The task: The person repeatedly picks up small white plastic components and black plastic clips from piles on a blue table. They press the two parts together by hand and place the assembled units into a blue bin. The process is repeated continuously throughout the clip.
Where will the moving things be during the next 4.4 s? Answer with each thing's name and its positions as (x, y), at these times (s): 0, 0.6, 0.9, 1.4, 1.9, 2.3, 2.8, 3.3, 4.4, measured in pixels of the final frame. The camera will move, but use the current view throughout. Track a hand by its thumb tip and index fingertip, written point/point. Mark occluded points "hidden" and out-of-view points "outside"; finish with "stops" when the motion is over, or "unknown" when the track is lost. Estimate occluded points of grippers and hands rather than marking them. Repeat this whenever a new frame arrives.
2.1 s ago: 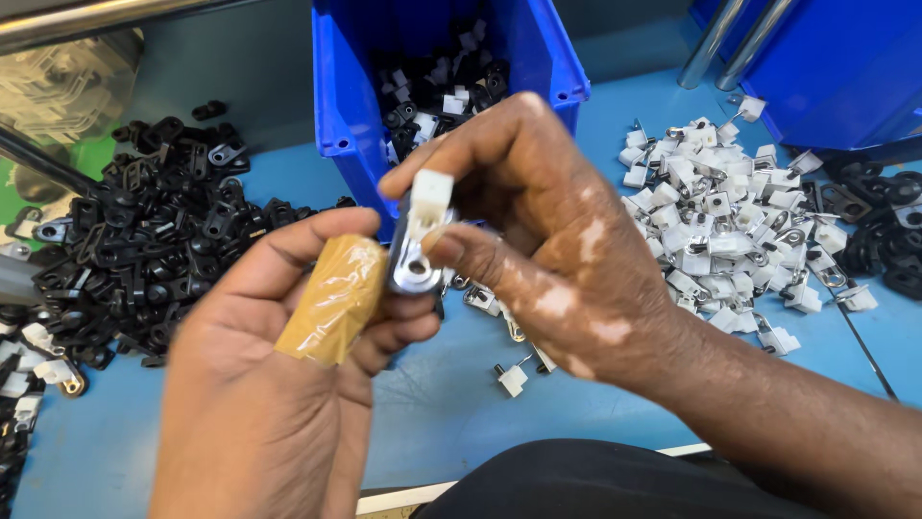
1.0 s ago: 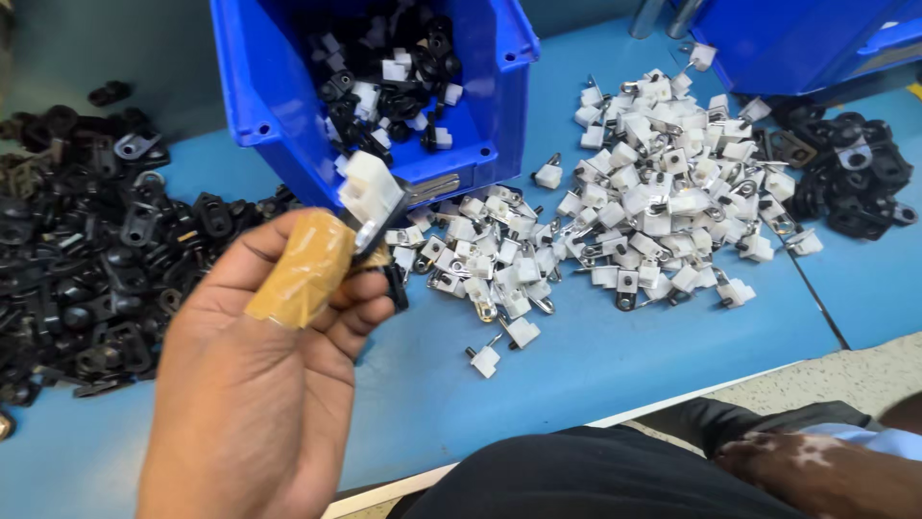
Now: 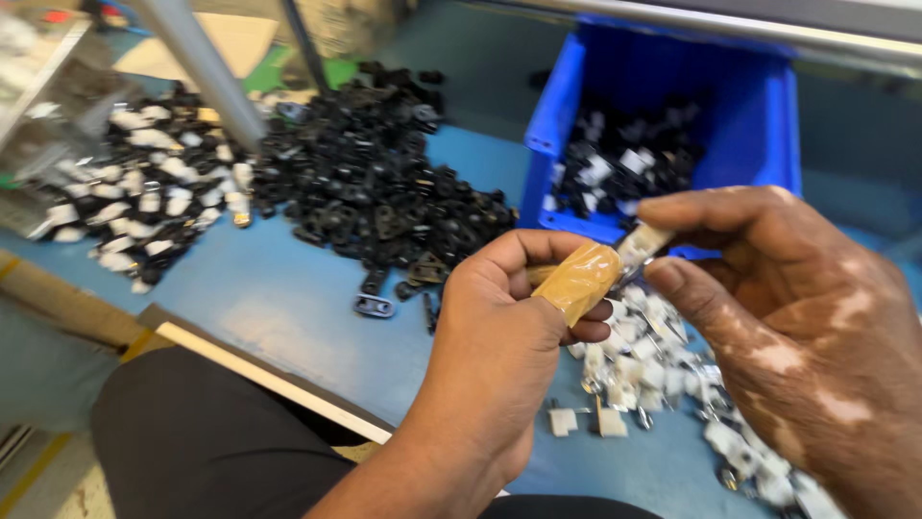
white plastic component with metal tab: (644, 242) (542, 240) (582, 230) (608, 213) (531, 241) (463, 279) (589, 182) hidden hidden
black plastic clip: (628, 277) (539, 302) (541, 277) (545, 228) (489, 204) (443, 269) (551, 186) hidden hidden
white plastic component with metal tab: (562, 421) (562, 421) (562, 421) (562, 421) (562, 421) (562, 421) (562, 421) hidden (505, 270)
left hand: (587, 283)/(594, 263) (494, 314)/(503, 254) (503, 276)/(469, 217) (513, 214)/(483, 151) (484, 238)/(459, 181) (418, 260)/(406, 220) (418, 309)/(425, 284) (420, 289)/(403, 278) (442, 313)/(482, 282)
right hand: (669, 292)/(665, 232) (536, 266)/(539, 222) (553, 277)/(551, 205) (567, 239)/(582, 201) (487, 269)/(500, 205) (436, 326)/(479, 249) (584, 223)/(579, 159) (512, 374)/(510, 373) (509, 296)/(504, 253)

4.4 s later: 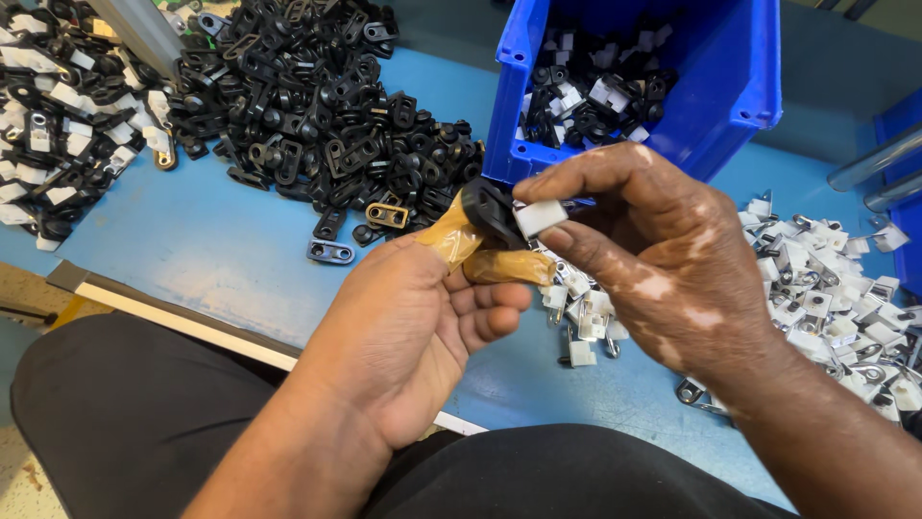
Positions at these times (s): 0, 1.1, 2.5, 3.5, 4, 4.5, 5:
white plastic component with metal tab: (540, 218) (565, 138) (492, 163) (356, 248) (486, 155) (557, 176) (588, 198)
black plastic clip: (493, 212) (520, 171) (413, 133) (323, 213) (465, 128) (540, 137) (567, 180)
left hand: (467, 260)/(512, 232) (494, 191)/(498, 106) (403, 205)/(367, 130) (283, 237)/(268, 167) (427, 170)/(409, 115) (514, 189)/(521, 164) (513, 205)/(530, 63)
right hand: (543, 243)/(542, 196) (541, 186)/(598, 104) (451, 189)/(465, 130) (346, 294)/(374, 214) (447, 217)/(524, 94) (515, 215)/(564, 85) (552, 257)/(624, 118)

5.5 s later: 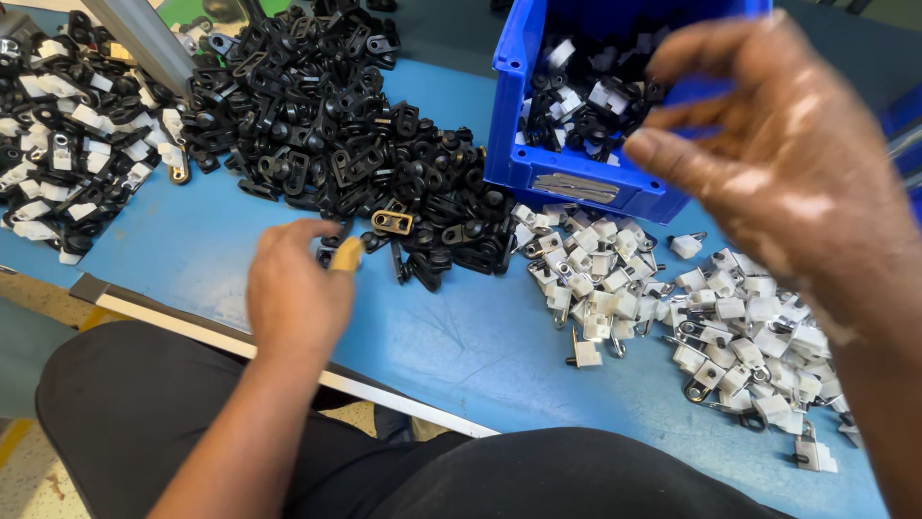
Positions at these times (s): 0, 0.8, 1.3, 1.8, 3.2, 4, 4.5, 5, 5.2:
white plastic component with metal tab: hidden hidden (469, 353) (501, 276) (515, 159) (115, 304) (192, 285) (400, 201) (464, 154)
black plastic clip: (322, 288) (338, 301) (353, 276) (403, 289) (497, 192) (214, 324) (249, 302) (364, 211) (413, 173)
left hand: (353, 247)/(332, 228) (323, 312)/(310, 280) (363, 308)/(358, 266) (373, 310)/(377, 262) (452, 249)/(476, 140) (82, 383)/(65, 290) (162, 388)/(135, 281) (320, 240)/(299, 201) (334, 223)/(326, 170)
right hand: (640, 171)/(659, 83) (529, 292)/(521, 290) (469, 374)/(453, 343) (505, 271)/(487, 263) (508, 189)/(514, 147) (119, 341)/(135, 272) (147, 354)/(207, 242) (334, 231)/(362, 203) (386, 184)/(421, 170)

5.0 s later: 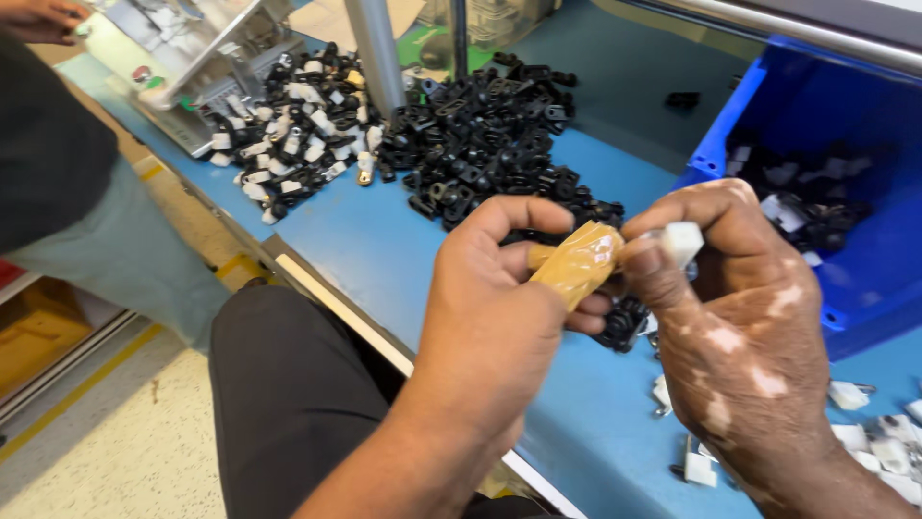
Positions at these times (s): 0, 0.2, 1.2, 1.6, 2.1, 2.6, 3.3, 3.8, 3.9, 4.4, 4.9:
white plastic component with metal tab: (677, 242) (757, 223) (786, 274) (818, 274) hidden hidden hidden hidden hidden hidden hidden
black plastic clip: (626, 242) (677, 226) (777, 248) (812, 244) hidden hidden hidden hidden hidden hidden hidden
white plastic component with metal tab: hidden hidden hidden hidden hidden hidden (760, 261) (779, 277) (766, 285) (785, 247) (865, 240)
black plastic clip: hidden hidden hidden hidden hidden hidden (705, 295) (705, 258) (703, 277) (745, 278) (774, 261)
left hand: (593, 252)/(570, 221) (615, 244)/(607, 205) (745, 239)/(763, 195) (706, 282)/(737, 201) (548, 317)/(538, 289) (519, 317)/(528, 289) (674, 269)/(705, 265) (672, 264)/(712, 272) (679, 280)/(717, 279) (699, 282)/(722, 211) (742, 268)/(738, 231)
right hand: (621, 248)/(635, 236) (693, 227)/(697, 225) (744, 306)/(828, 258) (766, 297)/(830, 262) (755, 336)/(764, 310) (672, 406)/(676, 374) (776, 271)/(771, 235) (784, 301)/(802, 258) (775, 303)/(780, 266) (783, 286)/(796, 235) (844, 264)/(886, 220)

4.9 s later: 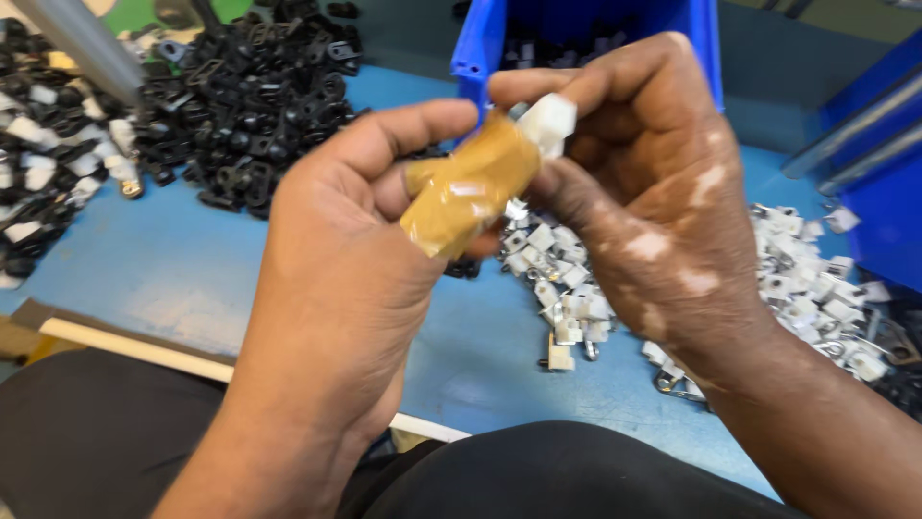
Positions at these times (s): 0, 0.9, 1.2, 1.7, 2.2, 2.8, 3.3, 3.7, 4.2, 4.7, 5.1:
white plastic component with metal tab: (547, 124) (614, 86) (675, 82) (549, 184) (550, 169) (550, 164) (678, 133) hidden hidden hidden hidden
black plastic clip: (501, 171) (529, 107) (578, 90) (559, 129) (543, 138) (538, 142) (631, 157) hidden hidden hidden hidden
white plastic component with metal tab: hidden hidden hidden hidden hidden hidden hidden hidden (492, 326) (452, 266) (456, 223)
black plastic clip: hidden hidden hidden hidden hidden hidden hidden hidden (336, 241) (382, 267) (437, 259)
left hand: (478, 188)/(472, 145) (506, 75)/(506, 23) (521, 126)/(514, 62) (520, 114)/(516, 69) (493, 184)/(507, 100) (505, 182)/(504, 76) (361, 225)/(379, 200) (348, 245)/(320, 218) (352, 254)/(335, 236) (369, 289)/(377, 232) (407, 245)/(433, 219)
right hand: (527, 163)/(568, 93) (578, 110)/(584, 107) (609, 68)/(629, 67) (494, 230)/(583, 144) (494, 225)/(579, 145) (506, 230)/(585, 155) (613, 181)/(602, 115) (503, 298)/(509, 257) (495, 343)/(472, 322) (448, 296)/(429, 264) (447, 241)/(446, 215)

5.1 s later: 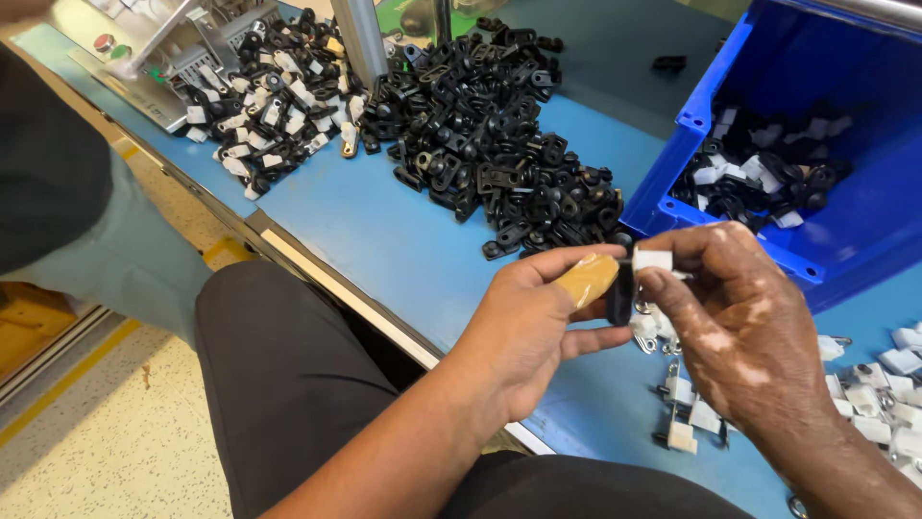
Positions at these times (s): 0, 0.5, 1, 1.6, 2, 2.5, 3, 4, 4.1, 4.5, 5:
white plastic component with metal tab: (653, 265) (692, 255) (770, 247) (825, 194) (840, 189) (907, 208) (866, 216) (741, 300) (783, 331) hidden hidden
black plastic clip: (619, 291) (649, 271) (740, 259) (764, 241) (767, 243) (804, 204) (792, 196) (760, 304) (757, 312) hidden hidden
white plastic component with metal tab: hidden hidden hidden hidden hidden hidden hidden hidden (681, 316) (646, 318) (693, 262)
black plastic clip: hidden hidden hidden hidden hidden hidden hidden hidden hidden (573, 283) (676, 279)
left hand: (599, 271)/(624, 255) (613, 248)/(645, 256) (705, 234)/(732, 240) (742, 216)/(741, 167) (746, 227)/(736, 173) (771, 189)/(770, 159) (756, 199)/(748, 164) (730, 294)/(716, 242) (663, 285)/(657, 257) (581, 303)/(578, 273) (669, 255)/(691, 260)
right hand: (639, 279)/(643, 255) (686, 274)/(694, 229) (777, 269)/(770, 228) (802, 235)/(840, 162) (815, 222)/(862, 181) (837, 210)/(856, 183) (812, 210)/(831, 190) (701, 323)/(751, 286) (762, 333)/(775, 287) (652, 342)/(669, 309) (696, 281)/(709, 246)

